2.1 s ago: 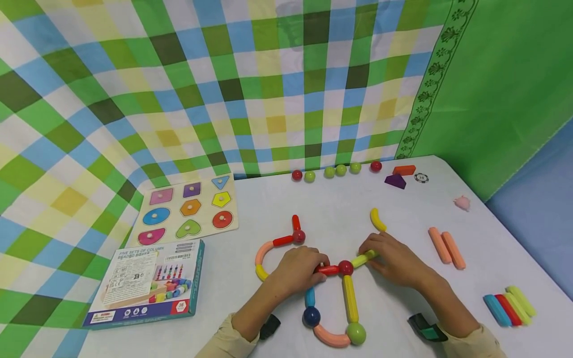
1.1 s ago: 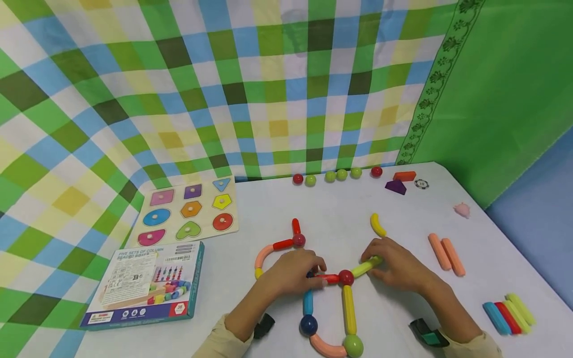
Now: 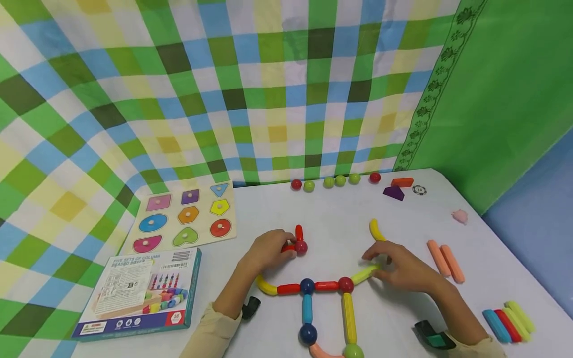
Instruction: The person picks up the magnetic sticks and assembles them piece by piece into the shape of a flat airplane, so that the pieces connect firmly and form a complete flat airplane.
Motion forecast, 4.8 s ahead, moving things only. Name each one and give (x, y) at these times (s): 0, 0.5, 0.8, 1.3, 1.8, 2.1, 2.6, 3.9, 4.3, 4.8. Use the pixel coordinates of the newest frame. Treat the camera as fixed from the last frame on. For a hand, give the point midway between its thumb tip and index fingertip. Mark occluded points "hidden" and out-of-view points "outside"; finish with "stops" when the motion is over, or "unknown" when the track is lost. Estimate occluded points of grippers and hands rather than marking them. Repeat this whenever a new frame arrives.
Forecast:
red magnetic ball: (374, 178) (374, 178) (372, 178) (364, 178) (318, 216) (308, 216) (303, 215) (300, 219) stops
yellow curved magnetic stick: (375, 231) (375, 231) (375, 231) (375, 231) (375, 231) (375, 231) (375, 231) (375, 231) (375, 233) (361, 224)
left hand: (300, 250) (301, 245) (299, 237) (303, 237) (306, 240) (306, 239) (307, 239) (306, 221) stops
right hand: (372, 264) (379, 185) (379, 178) (366, 181) (321, 218) (313, 219) (308, 217) (315, 217) (378, 223) (366, 231)

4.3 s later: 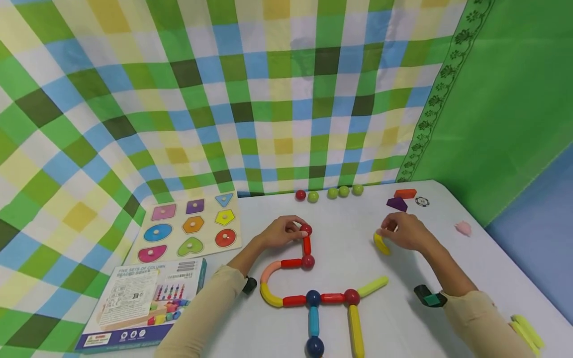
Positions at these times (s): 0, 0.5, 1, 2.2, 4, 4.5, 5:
yellow curved magnetic stick: (381, 244) (366, 234) (327, 223) (322, 225) stops
right hand: (382, 233) (370, 241) (335, 225) (333, 229) unknown

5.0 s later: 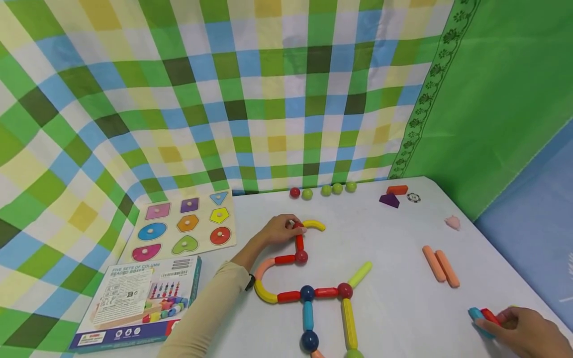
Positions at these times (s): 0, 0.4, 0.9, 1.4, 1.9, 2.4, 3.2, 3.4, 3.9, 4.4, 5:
short red magnetic stick: (492, 318) (493, 317) (497, 320) (493, 307) (351, 256) (318, 253) stops
right hand: (495, 334) (495, 328) (493, 328) (479, 297) (355, 259) (322, 255) (322, 256) (321, 257) (325, 256) (345, 202) (343, 192)

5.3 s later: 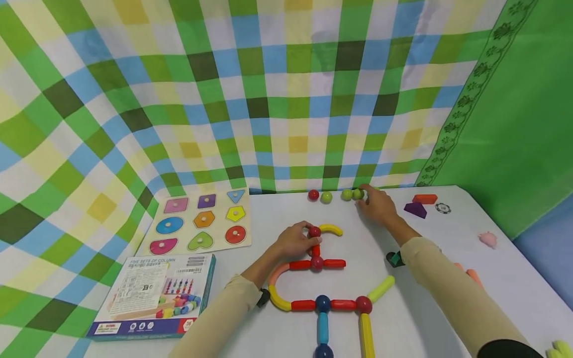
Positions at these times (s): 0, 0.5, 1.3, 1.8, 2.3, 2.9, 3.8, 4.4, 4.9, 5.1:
green magnetic ball: (358, 194) (362, 220) (353, 266) stops
green magnetic ball: (374, 193) (374, 193) (374, 193) (374, 193) (374, 193) (374, 193) (349, 229) (344, 233) stops
long peach magnetic stick: (459, 267) (459, 267) (459, 267) (459, 267) (459, 267) (459, 267) (459, 267) (459, 267) (459, 267) (479, 296)
left hand: (321, 237) (324, 240) (333, 267) (334, 267) (329, 231) stops
right hand: (363, 196) (365, 223) (356, 270) (354, 271) (354, 273) (373, 209) (355, 231) (367, 232) (463, 268) (472, 281)

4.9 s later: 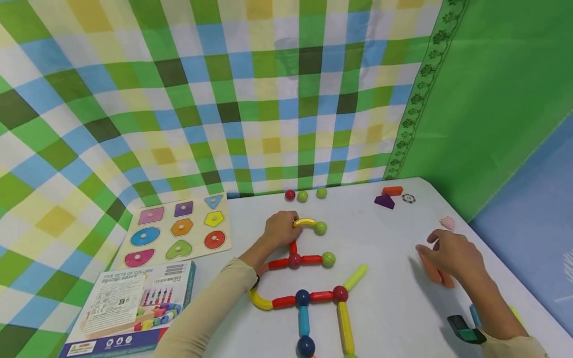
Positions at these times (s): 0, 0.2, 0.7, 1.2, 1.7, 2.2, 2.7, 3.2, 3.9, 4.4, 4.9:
green magnetic ball: (321, 228) (321, 228) (321, 228) (322, 230) (320, 225) (320, 223) (313, 216) stops
long peach magnetic stick: (430, 267) (431, 264) (404, 250) (338, 240) (331, 240) (329, 241) (326, 239) (322, 237) (322, 237) (319, 229) (319, 229)
long peach magnetic stick: (447, 279) (447, 279) (447, 279) (447, 279) (447, 279) (447, 279) (447, 279) (447, 279) (447, 279) (447, 279) (430, 257)
left hand: (303, 226) (304, 225) (306, 226) (318, 225) (316, 224) (315, 220) (327, 256) stops
right hand: (426, 249) (435, 259) (406, 254) (341, 241) (335, 240) (332, 241) (330, 239) (326, 238) (328, 236) (410, 236) (429, 260)

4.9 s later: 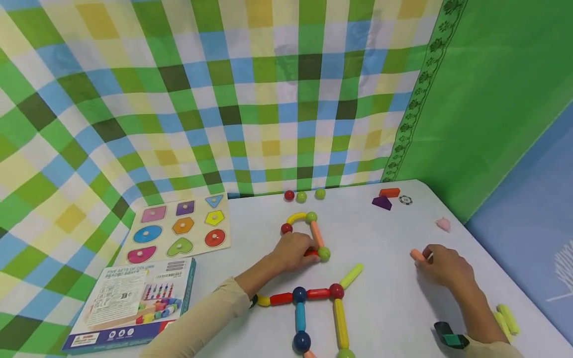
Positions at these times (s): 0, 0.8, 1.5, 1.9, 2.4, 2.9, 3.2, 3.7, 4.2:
green magnetic ball: (320, 194) (320, 194) (320, 194) (320, 194) (321, 197) (338, 209) (353, 228) (366, 248) (365, 251)
long peach magnetic stick: (422, 259) (339, 250) (342, 251) (342, 251) (342, 251) (342, 251) (343, 251) (344, 248) (350, 251)
left hand: (323, 257) (321, 251) (318, 251) (318, 253) (319, 252) (326, 250) (338, 252) (337, 251) (354, 267)
right hand: (423, 261) (341, 252) (341, 235) (334, 197) (326, 196) (342, 211) (356, 230) (371, 249) (370, 251)

